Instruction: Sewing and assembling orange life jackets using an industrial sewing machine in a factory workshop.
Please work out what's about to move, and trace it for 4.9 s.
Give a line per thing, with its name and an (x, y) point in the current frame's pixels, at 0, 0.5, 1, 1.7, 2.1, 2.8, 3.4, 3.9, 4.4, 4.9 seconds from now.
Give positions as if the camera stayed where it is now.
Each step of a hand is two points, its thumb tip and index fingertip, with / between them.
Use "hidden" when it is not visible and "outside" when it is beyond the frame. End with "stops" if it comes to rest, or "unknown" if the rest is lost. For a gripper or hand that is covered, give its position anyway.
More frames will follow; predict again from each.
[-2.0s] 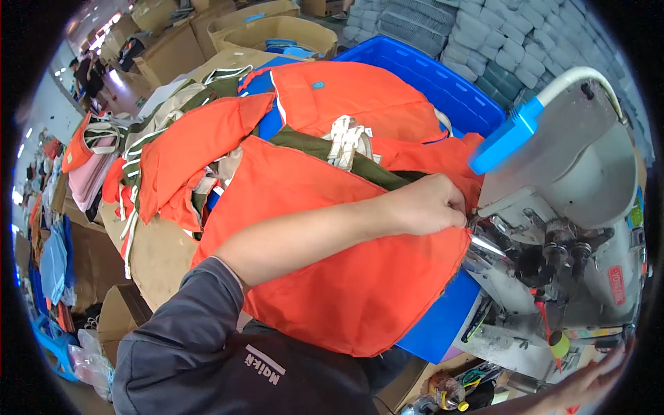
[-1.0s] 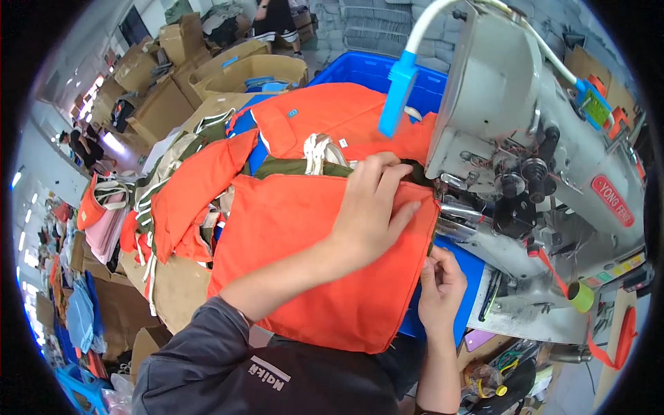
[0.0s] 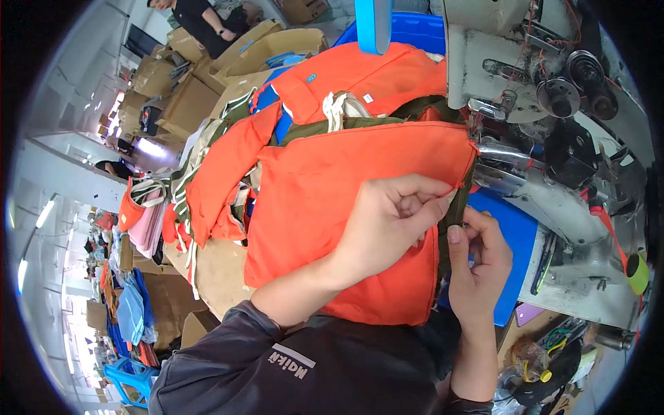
orange fabric piece with olive lining: (348, 213) (349, 214) (351, 202) (347, 192) (334, 193) (355, 196) (357, 196) (356, 200) (352, 195) (354, 194)
left hand: (441, 205)/(446, 192) (456, 224)/(466, 202) (478, 193)/(477, 166) (363, 173)/(341, 138) (478, 226)/(456, 176) (446, 211)/(458, 187) (452, 226)/(465, 196) (468, 225)/(481, 192) (480, 194)/(484, 174) (465, 213)/(471, 177)
right hand: (453, 228)/(457, 216) (463, 230)/(464, 212) (484, 193)/(476, 180) (496, 186)/(499, 172) (471, 220)/(473, 197) (452, 220)/(465, 196) (459, 229)/(466, 200) (470, 219)/(476, 193) (484, 198)/(481, 172) (482, 190)/(477, 167)

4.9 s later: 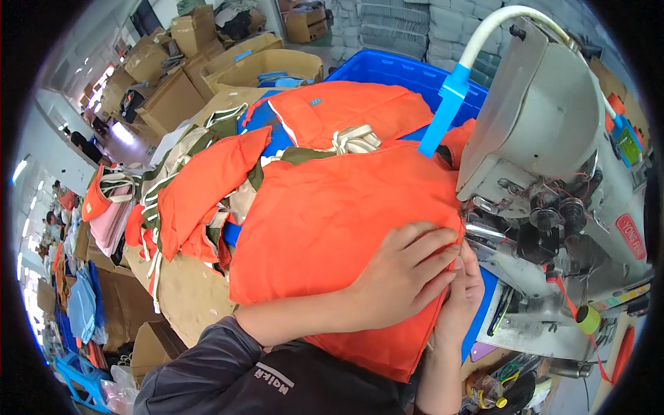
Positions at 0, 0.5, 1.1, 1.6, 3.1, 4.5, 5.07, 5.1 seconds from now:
orange fabric piece with olive lining: (348, 244) (345, 241) (340, 239) (358, 250) (354, 234) (359, 213) stops
left hand: (445, 273)/(456, 245) (453, 283)/(461, 248) (457, 276)/(465, 241) (307, 252)/(290, 220) (433, 297)/(449, 268) (351, 336)/(370, 247) (415, 285)/(435, 255) (416, 285)/(436, 255)
right hand: (459, 253)/(457, 233) (453, 271)/(454, 243) (463, 260)/(461, 233) (440, 281)/(446, 264) (438, 302)/(446, 273) (421, 305)/(430, 292) (424, 299)/(429, 291) (423, 299)/(428, 290)

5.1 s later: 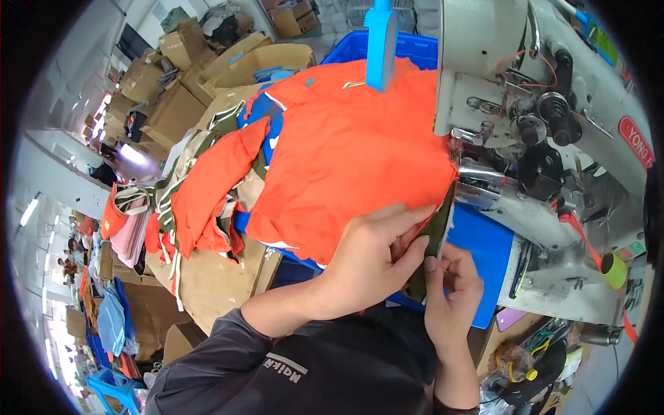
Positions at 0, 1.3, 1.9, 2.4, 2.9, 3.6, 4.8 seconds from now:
orange fabric piece with olive lining: (353, 176) (350, 169) (353, 169) (351, 168) (351, 162) (353, 146) (352, 145)
left hand: (418, 244)/(434, 209) (456, 232)/(460, 187) (412, 260)/(428, 233) (423, 255)/(443, 224) (426, 242)/(449, 210) (430, 209)/(450, 180) (434, 212)/(441, 193)
right hand: (430, 259)/(434, 250) (460, 228)/(453, 216) (440, 258)/(444, 239) (441, 250)/(443, 265) (443, 235)/(443, 250) (451, 201)/(447, 219) (470, 182)/(455, 205)

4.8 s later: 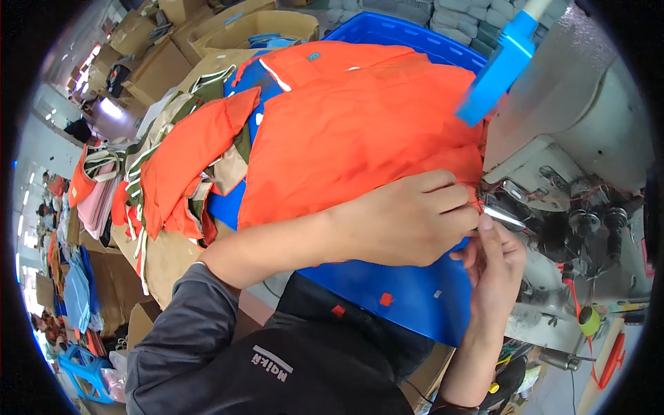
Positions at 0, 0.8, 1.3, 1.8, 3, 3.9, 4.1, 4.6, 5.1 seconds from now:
orange fabric piece with olive lining: (363, 145) (360, 145) (352, 141) (353, 141) (357, 155) (362, 155) (352, 149) (355, 144) (338, 148)
left hand: (442, 239)/(453, 220) (445, 230)/(459, 210) (450, 215)/(463, 198) (453, 200)/(465, 187) (450, 191)/(454, 176) (470, 157)/(466, 157) (474, 156)/(467, 155) (478, 146)/(467, 145) (468, 158)/(457, 132)
right hand: (486, 216)/(464, 235) (481, 213)/(461, 234) (534, 283)/(533, 271) unknown

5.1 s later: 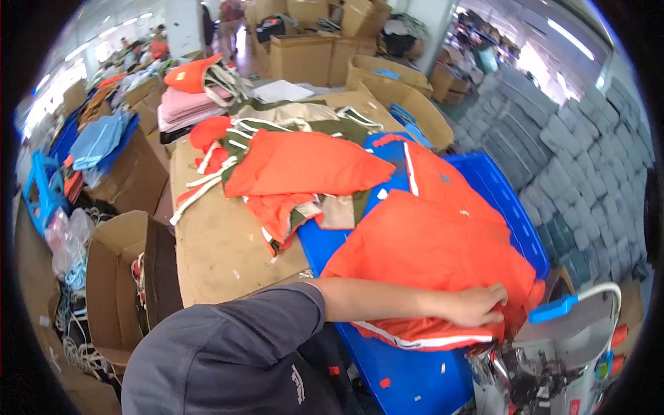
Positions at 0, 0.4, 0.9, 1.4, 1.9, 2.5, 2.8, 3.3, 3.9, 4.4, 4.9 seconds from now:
orange fabric piece with olive lining: (425, 265) (425, 262) (420, 307) (417, 346) (406, 336) (419, 370) (407, 357) (424, 352) (410, 339) (396, 367) (400, 362)
left hand: (498, 325)/(501, 305) (363, 304)/(381, 285) (437, 306)/(468, 259) outside (481, 349)/(465, 293) outside/(513, 367) (462, 381)/(462, 328) (366, 389)/(409, 335) (289, 362)/(295, 351) (436, 396)/(479, 386) (459, 378)/(476, 372)
right hand: outside (429, 318)/(419, 326) (385, 365)/(456, 336) (375, 409)/(451, 379) (385, 387)/(424, 369) (406, 401)/(426, 398) (354, 399)/(376, 385) (460, 383)/(474, 382) (464, 357)/(476, 354) (447, 375)/(466, 384) (414, 385)/(420, 391)

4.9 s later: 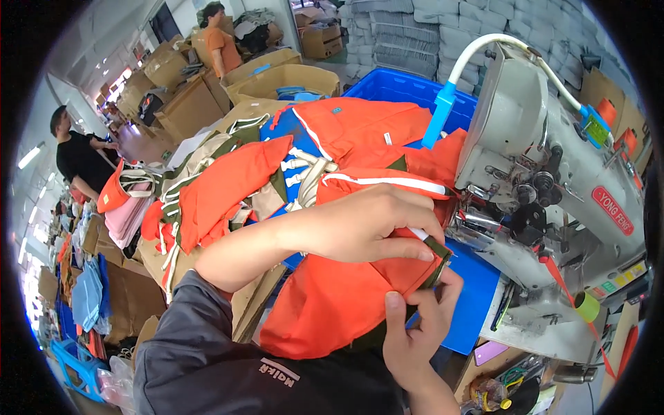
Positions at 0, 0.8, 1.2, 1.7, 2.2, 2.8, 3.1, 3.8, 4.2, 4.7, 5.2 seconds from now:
orange fabric piece with olive lining: (348, 280) (354, 281) (357, 285) (357, 286) (357, 290) (362, 286) (363, 288) (364, 289) (368, 274) (380, 268) (389, 270)
left hand: (422, 261)/(438, 243) (427, 266)/(434, 252) (428, 272)/(433, 260) (427, 274)/(435, 257) (424, 273)/(429, 254) (429, 265)/(429, 249) (427, 268)/(433, 249) (430, 272)/(434, 256) (442, 243)/(441, 233) (460, 223)/(455, 223) (455, 223)/(446, 232)
right hand: (387, 295)/(401, 297) (403, 302)/(417, 312) (403, 308)/(418, 316) (419, 281)/(439, 281) (425, 280)/(440, 282) (421, 291)/(442, 285) (426, 283)/(434, 286) (434, 279)/(444, 288) (449, 249)/(449, 252) (468, 229)/(464, 235) (470, 227)/(464, 242)

